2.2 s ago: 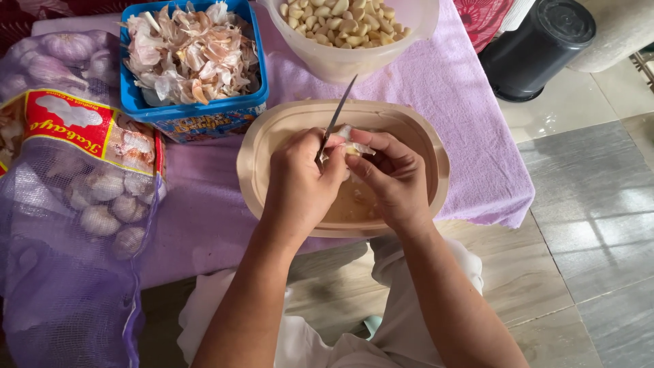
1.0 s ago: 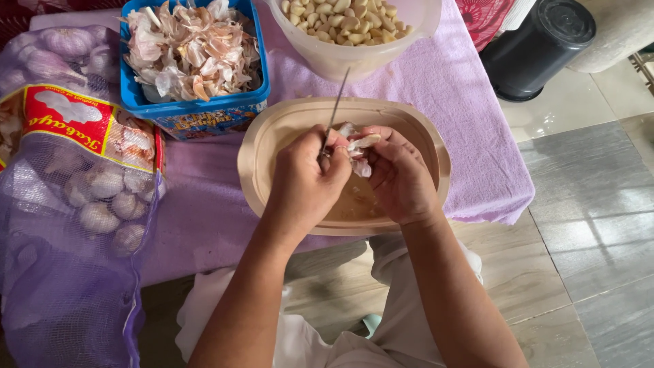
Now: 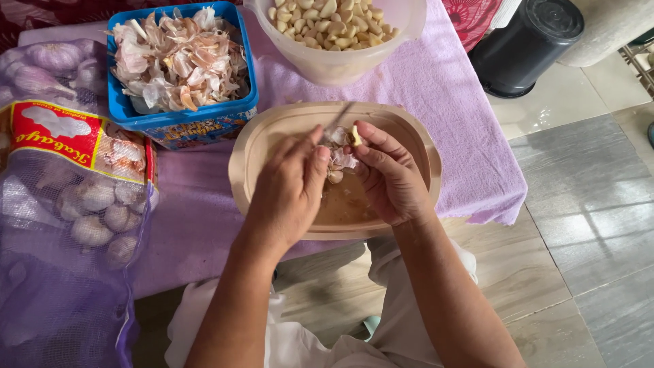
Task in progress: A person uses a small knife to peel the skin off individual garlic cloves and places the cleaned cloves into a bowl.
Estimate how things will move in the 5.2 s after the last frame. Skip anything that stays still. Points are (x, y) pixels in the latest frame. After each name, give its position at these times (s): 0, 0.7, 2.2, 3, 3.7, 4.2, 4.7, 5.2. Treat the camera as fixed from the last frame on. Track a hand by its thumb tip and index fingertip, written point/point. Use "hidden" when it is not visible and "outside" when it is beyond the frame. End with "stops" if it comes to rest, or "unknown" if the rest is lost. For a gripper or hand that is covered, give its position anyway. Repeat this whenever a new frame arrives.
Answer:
small paring knife: (323, 135) (344, 165) (344, 163) (347, 157) (344, 153) (346, 164) (342, 149) (352, 151)
garlic clove: (355, 135) (358, 139) (355, 140) (356, 142) (351, 151) (353, 153) (354, 151) (366, 134)
left hand: (325, 146)/(321, 125) (344, 170)/(356, 126) (342, 170)/(354, 134) (353, 161)/(358, 129) (341, 157)/(349, 145) (342, 170)/(350, 142) (339, 156)/(344, 145) (348, 162)/(348, 139)
right hand: (364, 151)/(361, 125) (360, 154)/(361, 126) (363, 156)/(355, 139) (362, 151)/(355, 132) (363, 154)/(352, 139) (358, 152)/(360, 129) (346, 157)/(386, 101) (372, 139)/(367, 115)

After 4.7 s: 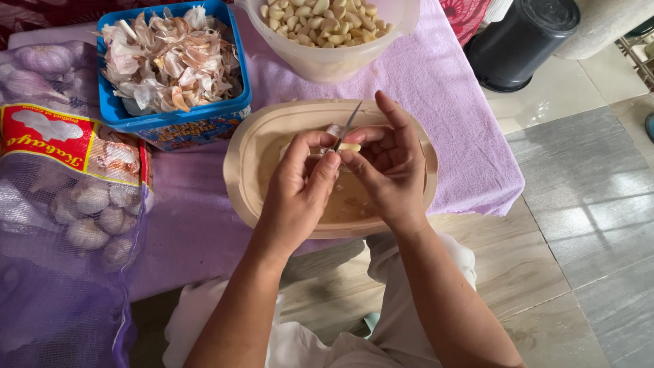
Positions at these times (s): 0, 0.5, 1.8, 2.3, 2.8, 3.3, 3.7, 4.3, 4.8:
small paring knife: (336, 146) (346, 148) (297, 155) (302, 144) (303, 145) (312, 148) (298, 144) (291, 134) (309, 133)
garlic clove: (348, 148) (361, 130) hidden hidden hidden hidden hidden hidden hidden
partial garlic bulb: (287, 153) (287, 153) (297, 156) (296, 157) (303, 156) (306, 156) (309, 155) (301, 153) (316, 151)
left hand: (333, 154)/(337, 142) (342, 159)/(342, 136) (308, 169)/(296, 176) (298, 168)/(294, 163) (312, 164)/(305, 159) (320, 163)/(315, 148) (304, 163)/(300, 139) (298, 163)/(290, 131) (312, 156)/(310, 134)
right hand: (340, 154)/(379, 97) (367, 136)/(362, 112) (362, 160)/(363, 159) (327, 180)/(325, 172) (328, 175)/(329, 156) (319, 156)/(321, 145) (322, 164)/(316, 144) (507, 105)/(511, 97) (325, 148)/(321, 124)

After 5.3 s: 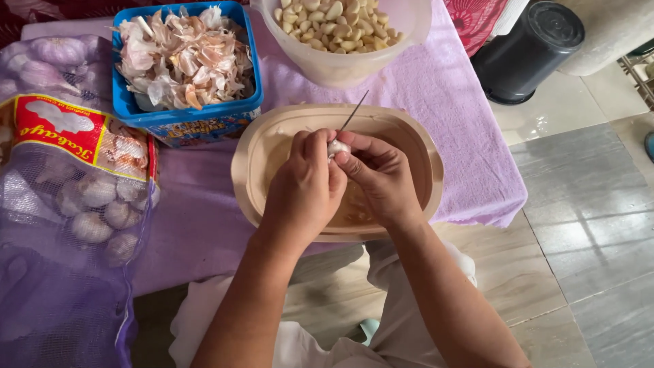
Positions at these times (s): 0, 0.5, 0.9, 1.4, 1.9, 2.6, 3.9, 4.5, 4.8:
small paring knife: (338, 133) (310, 128) (319, 154) (349, 156) (350, 155) (352, 142) (303, 120) (359, 153) (357, 154)
garlic clove: hidden (333, 155) (357, 146) (359, 140) (355, 142) (353, 144) (357, 147) (364, 133) (365, 135)
partial garlic bulb: (336, 150) (317, 140) (313, 146) (306, 154) stops
left hand: (329, 162)/(330, 135) (312, 147)/(315, 130) (332, 152)/(327, 125) (355, 161)/(355, 120) (353, 158)/(356, 130) (354, 142)/(351, 131) (305, 130)/(308, 117) (355, 162)/(359, 122) (357, 161)/(364, 122)
right hand: (336, 153)/(338, 135) (330, 164)/(332, 140) (366, 145)/(353, 129) (369, 141)/(358, 142) (366, 145)/(355, 132) (360, 139)/(353, 127) (366, 151)/(353, 129) (372, 143)/(365, 123) (371, 146)/(366, 125)

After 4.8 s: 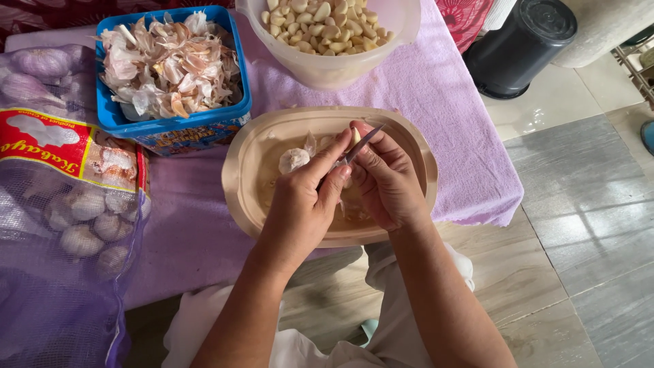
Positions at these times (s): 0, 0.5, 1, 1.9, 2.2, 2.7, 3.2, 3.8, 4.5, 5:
small paring knife: (345, 158) (338, 151) (329, 156) (303, 168) (296, 171) (300, 167) (293, 151) (336, 155) (343, 155) (343, 144)
garlic clove: hidden hidden hidden hidden hidden hidden (320, 157) (341, 136) (349, 135) (341, 136)
left hand: (346, 166)/(351, 126) (335, 160)/(346, 133) (331, 161)/(331, 122) (303, 177)/(293, 181) (287, 186)/(290, 172) (293, 178)/(299, 159) (326, 164)/(312, 155) (333, 163)/(332, 124) (347, 157)/(347, 128) (344, 146)/(337, 134)
right hand: (361, 149)/(356, 127) (365, 145)/(355, 127) (359, 146)/(352, 126) (360, 13)/(354, 10) (341, 177)/(330, 166) (328, 170)/(328, 159) (314, 172)/(321, 150) (345, 140)/(342, 127) (355, 139)/(349, 122) (350, 142)/(348, 122)

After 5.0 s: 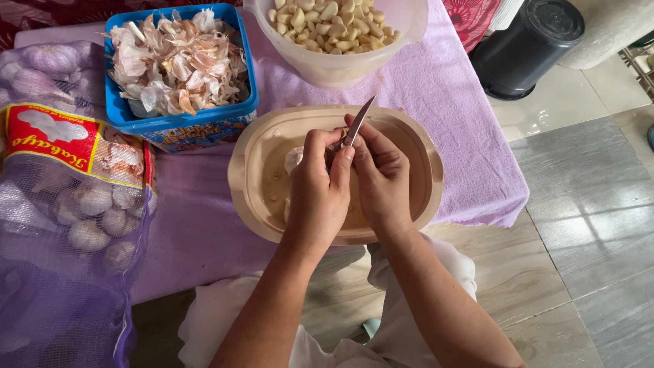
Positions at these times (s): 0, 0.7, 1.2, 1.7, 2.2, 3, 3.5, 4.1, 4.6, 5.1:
small paring knife: (347, 141) (345, 145) (348, 141) (345, 139) (345, 144) (319, 142) (347, 155) (349, 153) stops
left hand: (349, 143)/(341, 132) (345, 149)/(348, 122) (345, 142)/(344, 131) (341, 143)/(344, 138) (342, 149)/(349, 145) (319, 147)/(318, 126) (344, 165)/(325, 104) (348, 160)/(341, 118) (346, 157)/(352, 130) (350, 160)/(356, 129)

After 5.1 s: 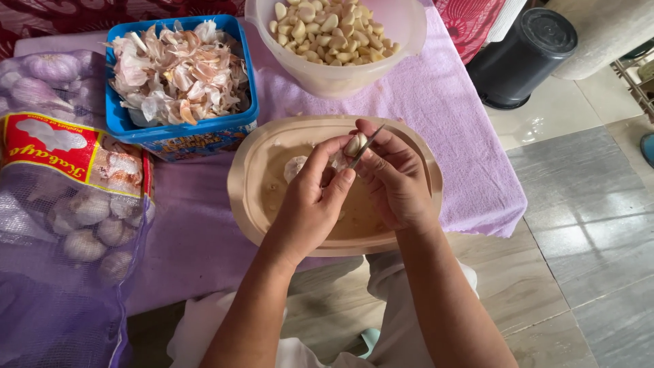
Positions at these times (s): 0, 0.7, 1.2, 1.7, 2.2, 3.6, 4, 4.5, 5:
small paring knife: (355, 162) (348, 154) (351, 158) (355, 156) (354, 164) (337, 151) (333, 146) (355, 162) (348, 158)
left hand: (351, 168)/(357, 138) (341, 161)/(346, 137) (350, 164)/(352, 127) (348, 168)/(358, 131) (348, 169)/(358, 124) (335, 156)/(348, 123) (331, 156)/(341, 116) (355, 168)/(365, 127) (342, 166)/(356, 136)

